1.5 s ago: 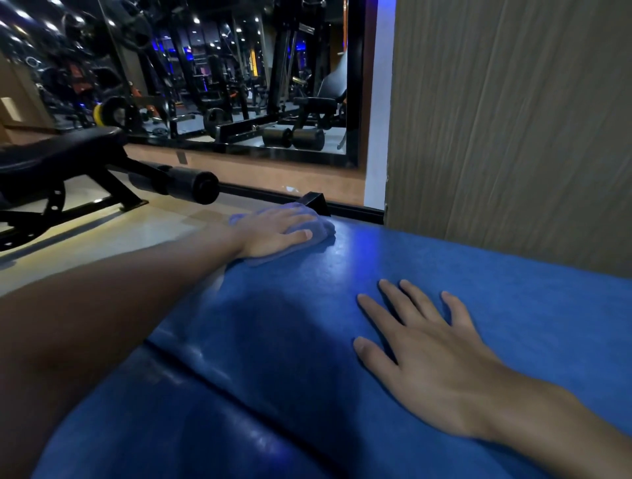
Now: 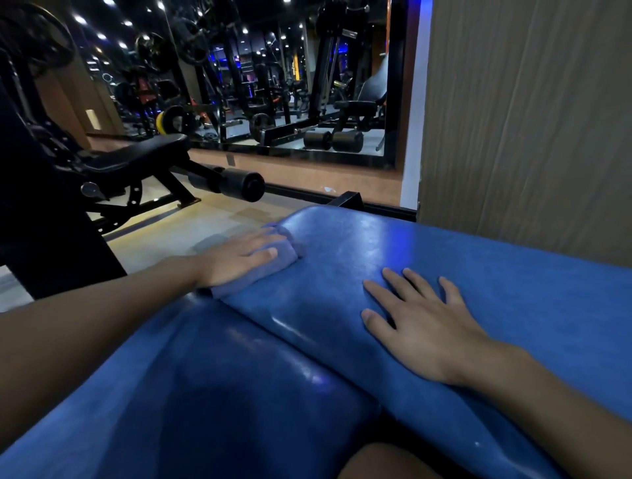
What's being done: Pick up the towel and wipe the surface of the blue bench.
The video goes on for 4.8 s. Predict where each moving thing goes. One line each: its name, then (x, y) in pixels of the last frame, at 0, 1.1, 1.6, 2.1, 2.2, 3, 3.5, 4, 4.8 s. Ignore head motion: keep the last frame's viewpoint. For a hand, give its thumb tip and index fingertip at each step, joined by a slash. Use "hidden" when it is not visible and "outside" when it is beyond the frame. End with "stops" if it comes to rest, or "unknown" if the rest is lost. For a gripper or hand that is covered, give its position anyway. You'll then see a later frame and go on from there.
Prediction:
purple-blue towel: (255, 263) (271, 302) (265, 293) (297, 307) (317, 319) (476, 422) (479, 407) (524, 433) outside
left hand: (281, 250)/(285, 233) (191, 280)/(220, 257) (209, 295)/(219, 254) (228, 307)/(241, 279) (241, 308)/(260, 288) (369, 379)/(391, 355) (383, 385)/(379, 339) (426, 436)/(419, 349) (508, 469)/(508, 402)
right hand: (366, 308)/(366, 275) (221, 311)/(224, 279) (229, 298)/(221, 271) (256, 315)/(245, 283) (278, 328)/(267, 290) (420, 471)/(405, 369) (419, 456)/(422, 373) outside/(468, 396) outside

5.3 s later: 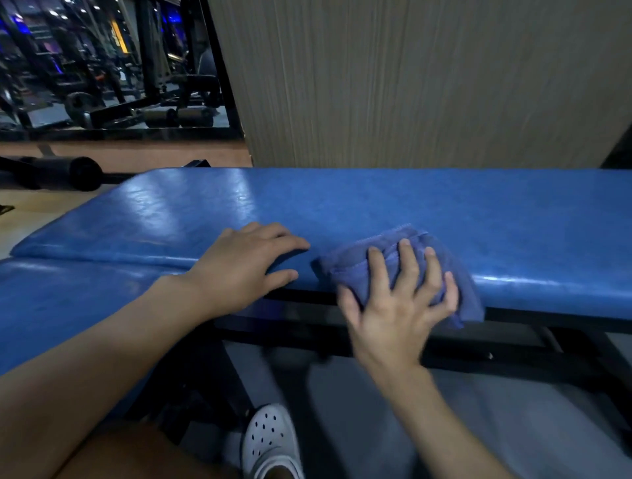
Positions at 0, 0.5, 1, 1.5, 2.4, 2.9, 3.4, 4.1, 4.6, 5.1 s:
purple-blue towel: (399, 273) (413, 272) (443, 273) (509, 278) outside outside outside outside outside outside
left hand: (298, 275)/(305, 245) (311, 273)/(319, 244) (347, 282)/(343, 244) (399, 290)/(390, 243) (516, 297)/(493, 247) (602, 300)/(607, 248) outside outside outside outside
right hand: (350, 275)/(380, 254) (370, 249)/(395, 248) (404, 256)/(425, 250) (464, 264)/(483, 253) (618, 278)/outside outside outside outside outside outside

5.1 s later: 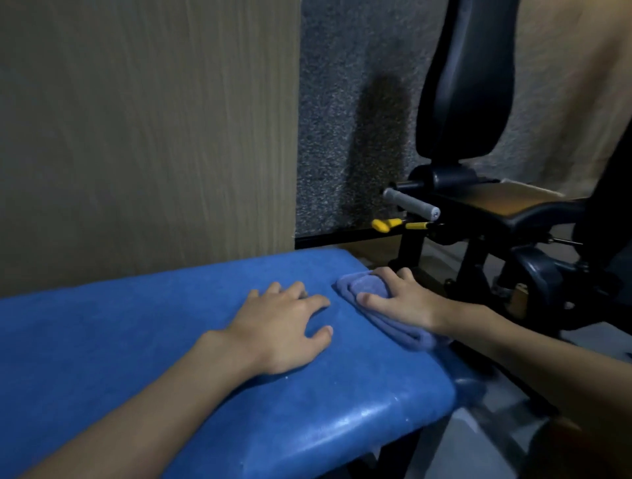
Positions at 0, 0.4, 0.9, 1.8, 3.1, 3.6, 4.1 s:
purple-blue towel: (385, 306) (395, 314) (373, 291) (299, 260) (287, 266) (288, 267) (248, 268)
left hand: (333, 325)/(330, 297) (319, 289)/(312, 273) (301, 283)/(289, 267) (248, 276)/(238, 260) (292, 239)/(297, 231) (318, 252)/(306, 243) (283, 254)/(276, 253)
right hand: (355, 297)/(365, 276) (372, 306)/(361, 277) (350, 282)/(344, 260) (270, 253)/(275, 256) (295, 253)/(302, 231) (314, 263)/(318, 236) (296, 267)/(300, 254)

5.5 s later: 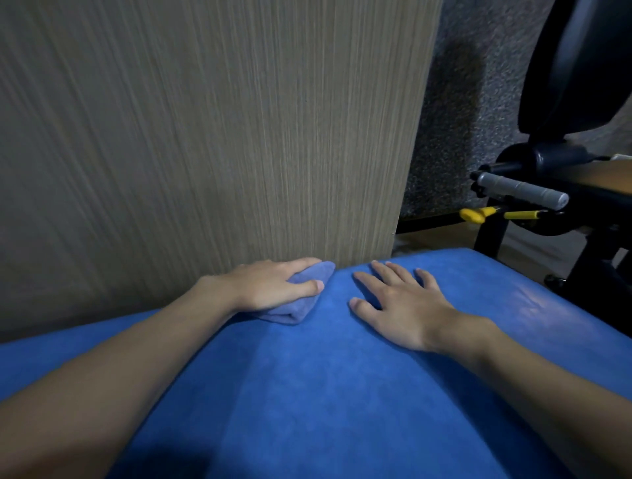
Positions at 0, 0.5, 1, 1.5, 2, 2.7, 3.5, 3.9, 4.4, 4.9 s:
purple-blue towel: (289, 294) (260, 301) (152, 329) (84, 334) (39, 335) outside outside outside outside outside
left hand: (319, 283)/(331, 261) (280, 288)/(290, 280) (190, 301)/(198, 298) (130, 312)/(144, 314) (64, 326)/(93, 310) outside/(31, 327) outside outside outside outside
right hand: (351, 298)/(354, 271) (308, 306)/(312, 279) (187, 329)/(204, 292) (142, 337)/(172, 299) (32, 379)/(87, 316) outside/(37, 338) outside outside outside unknown

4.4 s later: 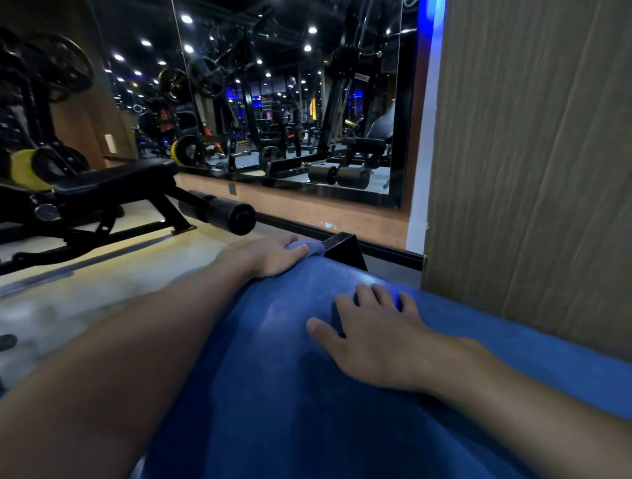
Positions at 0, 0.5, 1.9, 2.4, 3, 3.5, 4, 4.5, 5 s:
purple-blue towel: (294, 251) (213, 282) outside outside outside hidden hidden hidden outside
left hand: (309, 244)/(302, 246) (229, 273)/(228, 267) outside unknown
right hand: (311, 320)/(340, 312) (190, 420)/(239, 342) outside/(115, 392) outside unknown

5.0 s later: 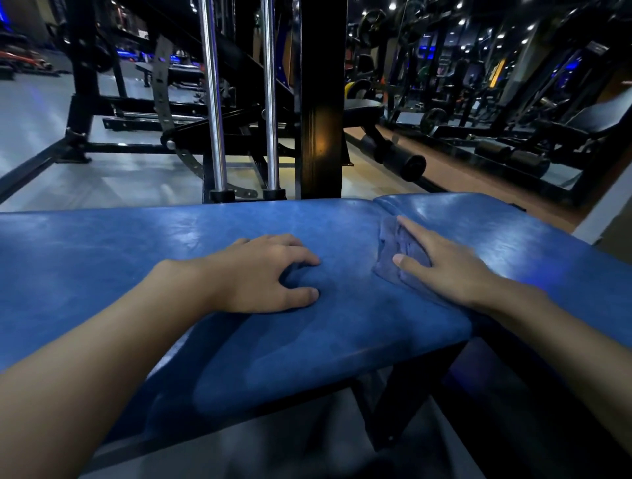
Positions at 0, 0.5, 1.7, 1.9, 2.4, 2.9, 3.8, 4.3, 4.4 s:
purple-blue towel: (410, 257) (390, 257) (336, 298) (354, 258) (346, 263) (361, 230) (328, 252) (328, 221) (311, 245)
left hand: (321, 294)/(321, 260) (303, 280)/(306, 257) (275, 267)/(288, 248) (277, 265)/(287, 247) (277, 266)/(287, 245) (272, 264)/(277, 240) (260, 263)/(261, 243) (245, 264)/(256, 246) (242, 268)/(252, 247)
right hand: (396, 254)/(396, 223) (374, 252)/(362, 233) (329, 318)/(311, 275) (340, 253)/(326, 232) (333, 270)/(322, 248) (344, 222)/(337, 212) (309, 246)/(302, 230) (316, 213)/(311, 209) (295, 243)/(288, 228)

